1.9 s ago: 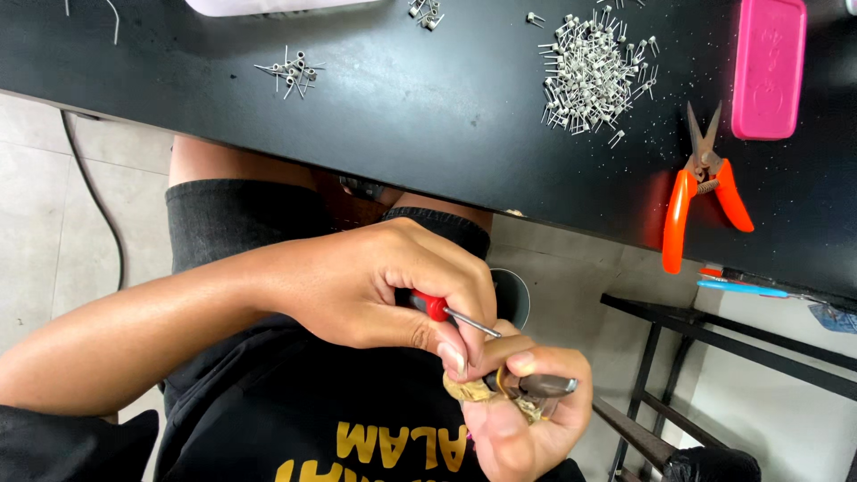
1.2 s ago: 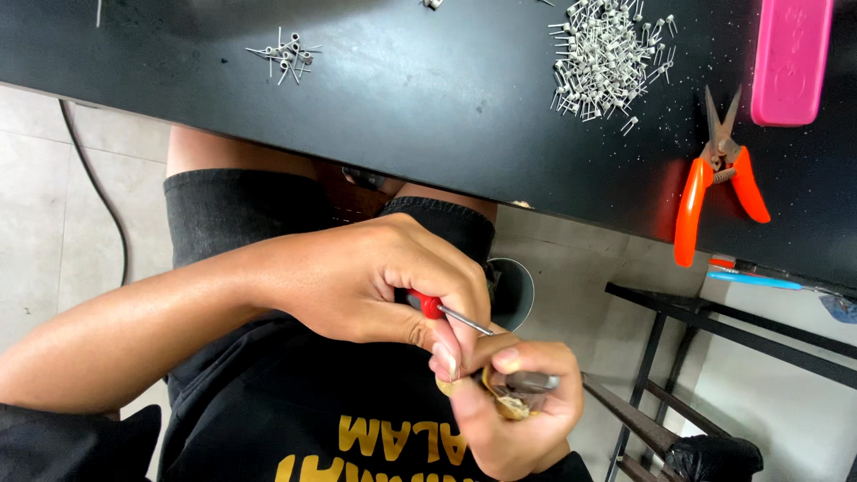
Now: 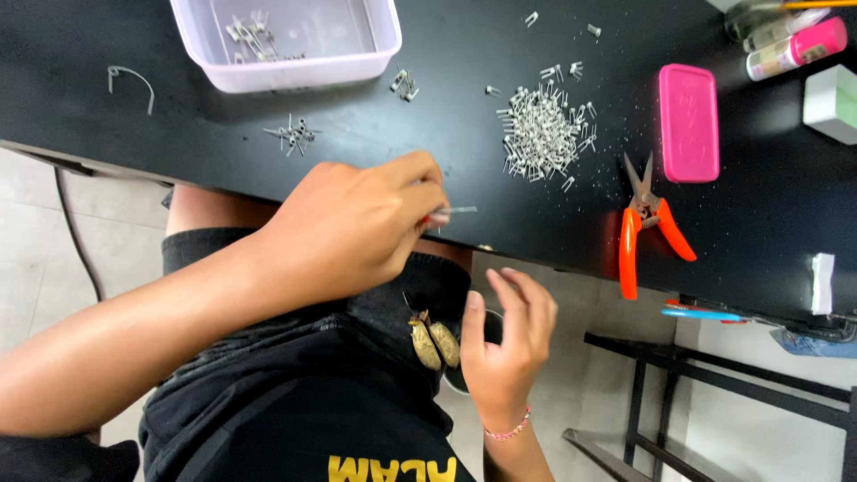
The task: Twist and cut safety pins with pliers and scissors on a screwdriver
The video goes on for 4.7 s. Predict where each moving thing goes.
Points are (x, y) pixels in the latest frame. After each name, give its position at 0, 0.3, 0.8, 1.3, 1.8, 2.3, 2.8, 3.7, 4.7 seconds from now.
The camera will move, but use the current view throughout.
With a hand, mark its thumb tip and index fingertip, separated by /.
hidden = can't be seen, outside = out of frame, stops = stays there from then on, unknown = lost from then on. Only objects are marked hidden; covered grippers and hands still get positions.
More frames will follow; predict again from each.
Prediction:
red-handled screwdriver: (431, 216) (424, 202) (358, 283) (364, 316) (367, 293) (368, 288) (403, 216) (427, 251) (520, 216)
orange-handled scissors: (644, 210) (644, 210) (644, 210) (644, 210) (644, 210) (644, 210) (644, 210) (644, 211) (550, 270)
small coiled metal pin: (439, 225) (428, 212) (426, 198) (426, 198) (426, 198) (425, 196) (447, 230) (485, 274) (577, 218)
left hand: (428, 215)/(427, 217) (406, 192)/(408, 203) (395, 276)/(427, 268) (396, 328)/(418, 324) (403, 305)/(416, 307) (401, 298)/(419, 298) (440, 223)/(455, 207) (481, 265)/(482, 259) (558, 207)/(573, 213)
right hand: (480, 293)/(491, 273) (463, 259)/(467, 245) (451, 230)/(441, 218) (453, 215)/(441, 207) (451, 207)/(436, 195) (429, 198)/(424, 179) (457, 241)/(444, 235) (619, 213)/(669, 191) (553, 311)/(577, 254)

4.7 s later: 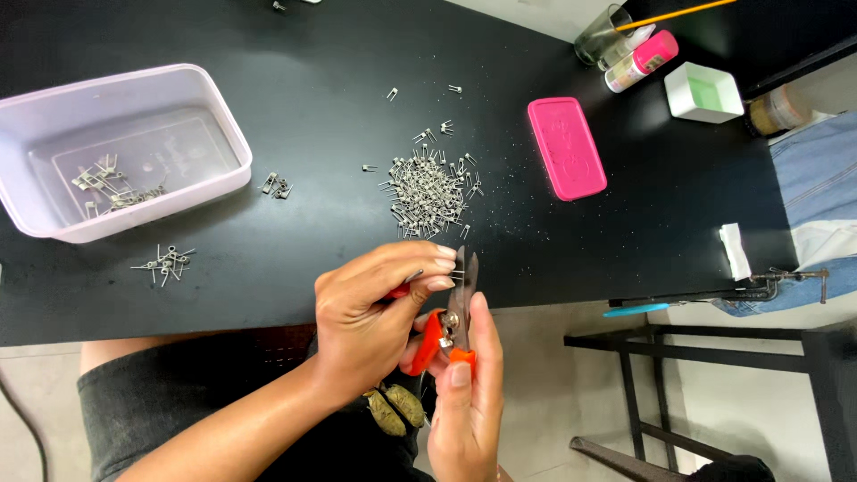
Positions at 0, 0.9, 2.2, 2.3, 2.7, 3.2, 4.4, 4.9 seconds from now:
red-handled screwdriver: (400, 289) (402, 288) (293, 365) (288, 398) (235, 415) (233, 412) (246, 414) (245, 414)
orange-handled scissors: (453, 325) (454, 327) (542, 229) stops
left hand: (436, 270)/(446, 275) (440, 269)/(447, 278) (333, 354)/(359, 331) (331, 384)/(358, 362) (275, 400)/(307, 380) (274, 398)/(302, 383) (287, 402)/(310, 383) (285, 401)/(308, 381)
right hand: (458, 371)/(475, 302) (464, 370)/(477, 306) (523, 231)/(545, 192) (456, 227)/(446, 203) (273, 204)/(286, 181) (289, 210)/(291, 203) (288, 260)/(281, 253) (284, 259)/(281, 260)

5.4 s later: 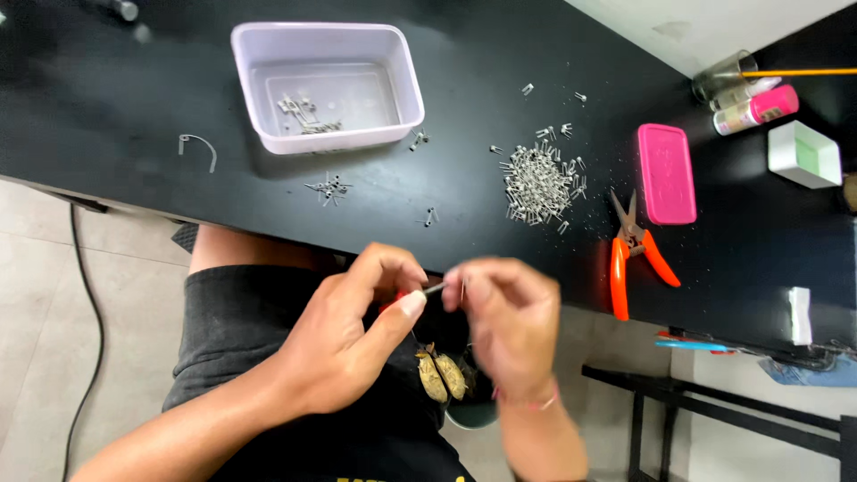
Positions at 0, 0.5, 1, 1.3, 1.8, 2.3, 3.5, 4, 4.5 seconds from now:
red-handled screwdriver: (406, 296) (429, 343) (451, 333) (452, 315) (450, 306) (446, 304) (440, 315) stops
pliers with yellow wrapped handles: (434, 367) (434, 367) (434, 367) (429, 369) (502, 369) (493, 359) (490, 369) stops
small coiled metal pin: (462, 287) (484, 339) (476, 340) (471, 318) (482, 304) (477, 301) (474, 310) (477, 307) (478, 316)
left hand: (416, 299)/(416, 287) (450, 342)/(453, 337) (476, 330)/(476, 335) (470, 304)/(468, 323) (473, 302)/(471, 307) (470, 298)/(469, 305) (464, 310)/(478, 310) (463, 312)/(476, 308) (463, 309)/(468, 330)
right hand: (473, 283)/(461, 278) (493, 338)/(483, 330) (495, 357)/(483, 324) (417, 378)/(434, 350) (516, 375)/(514, 355) (497, 371)/(509, 364) (507, 373)/(512, 366) (494, 376)/(503, 371) (510, 377)/(512, 366)

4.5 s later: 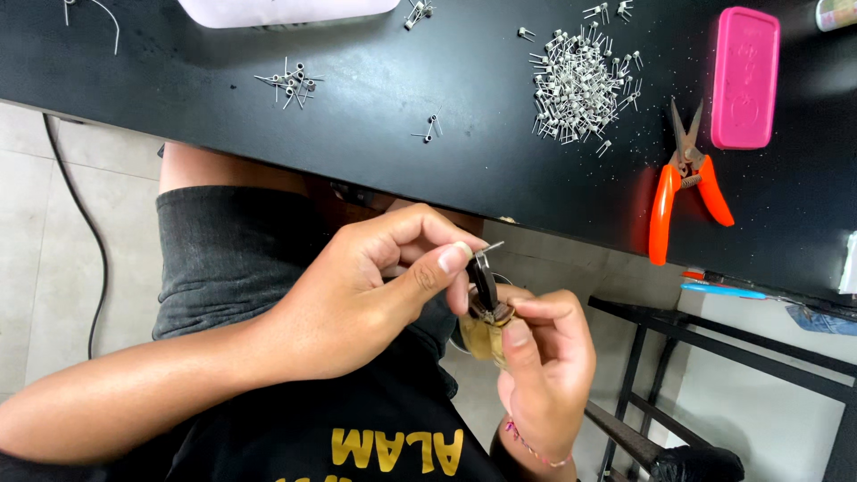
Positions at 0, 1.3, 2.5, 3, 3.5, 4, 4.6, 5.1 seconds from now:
red-handled screwdriver: (435, 264) (469, 235) (466, 244) (427, 288) (479, 264) (484, 271) (467, 270) (484, 260)
pliers with yellow wrapped handles: (491, 319) (501, 322) (501, 330) (507, 337) (505, 330) stops
small coiled metal pin: (482, 257) (479, 240) (475, 250) (490, 276) (478, 270) (485, 272) (484, 268) (481, 266)
left hand: (460, 252)/(466, 277) (472, 236)/(473, 223) (453, 234)/(471, 234) (469, 293)/(474, 242) (460, 272)/(475, 259) (476, 283)/(475, 267) (464, 264)/(474, 258) (471, 280)/(474, 248)
right hand: (516, 328)/(520, 315) (500, 330)/(519, 333) (500, 341)/(517, 343) (511, 348)/(527, 343) (502, 338)/(520, 338) (510, 336)/(524, 335) (508, 338)/(521, 330) (502, 331)/(519, 332)

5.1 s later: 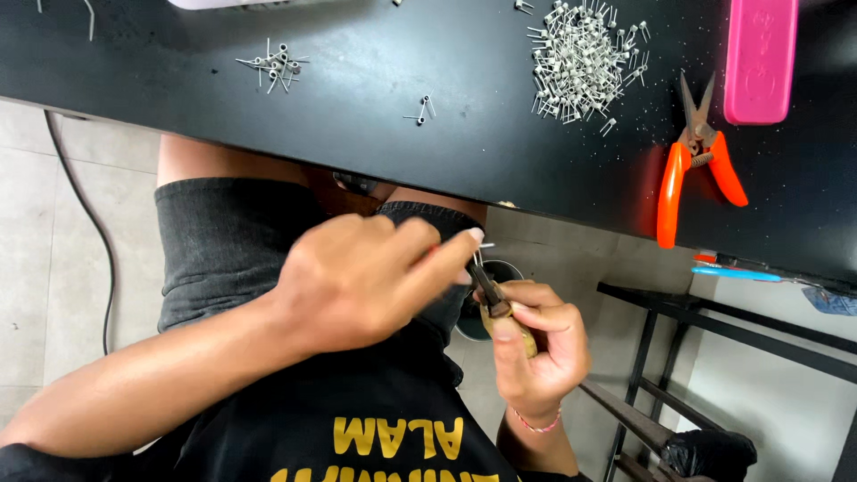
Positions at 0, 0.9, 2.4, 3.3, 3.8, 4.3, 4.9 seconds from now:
red-handled screwdriver: (479, 246) (457, 253) (429, 300) (466, 327) (460, 338) (469, 349) (424, 274)
pliers with yellow wrapped handles: (499, 312) (499, 310) (516, 332) (502, 344) (514, 346) (513, 328) (498, 348)
small coiled metal pin: (478, 253) (474, 253) (493, 310) (466, 319) (462, 337) (452, 354) (492, 300)
left hand: (466, 268)/(469, 235) (449, 233)/(478, 261) (477, 325)/(479, 303) (453, 308)/(455, 317) (453, 321)/(458, 335) (466, 331)/(455, 344) (490, 289)/(476, 305)
right hand: (501, 319)/(519, 320) (500, 319)/(521, 318) (543, 344)/(543, 333) (516, 370)/(527, 363) (532, 373)/(539, 360) (521, 342)/(529, 336) (517, 370)/(526, 359)

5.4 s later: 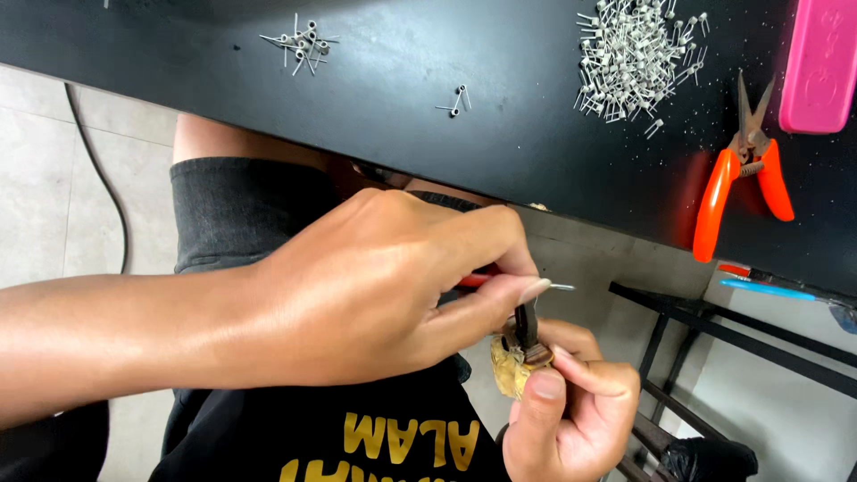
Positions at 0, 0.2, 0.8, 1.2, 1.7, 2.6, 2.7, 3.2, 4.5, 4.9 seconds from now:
red-handled screwdriver: (478, 281) (473, 277) (472, 281) (473, 286) (450, 319) (459, 340) (463, 359) (463, 344) (443, 336) (420, 344)
pliers with yellow wrapped handles: (528, 356) (528, 352) (536, 352) (531, 352) (558, 349) (561, 477) (558, 478) (577, 463) (534, 409) (472, 261)
left hand: (530, 289)/(503, 285) (539, 280)/(516, 289) (544, 285)/(519, 298) (537, 292)/(515, 300) (487, 361)/(540, 318) (482, 440)/(509, 373) (517, 442)/(519, 406) (501, 411)/(515, 414) (486, 398)/(508, 384) (468, 405)/(505, 384)
right hand: (543, 379)/(560, 367) (540, 376)/(554, 367) (546, 379)/(563, 370) (546, 380)/(562, 367) (600, 381)/(601, 353) (519, 418)/(583, 467) (519, 421)/(585, 468) (528, 435)/(568, 438) (450, 366)/(525, 389) (486, 266)/(493, 248)

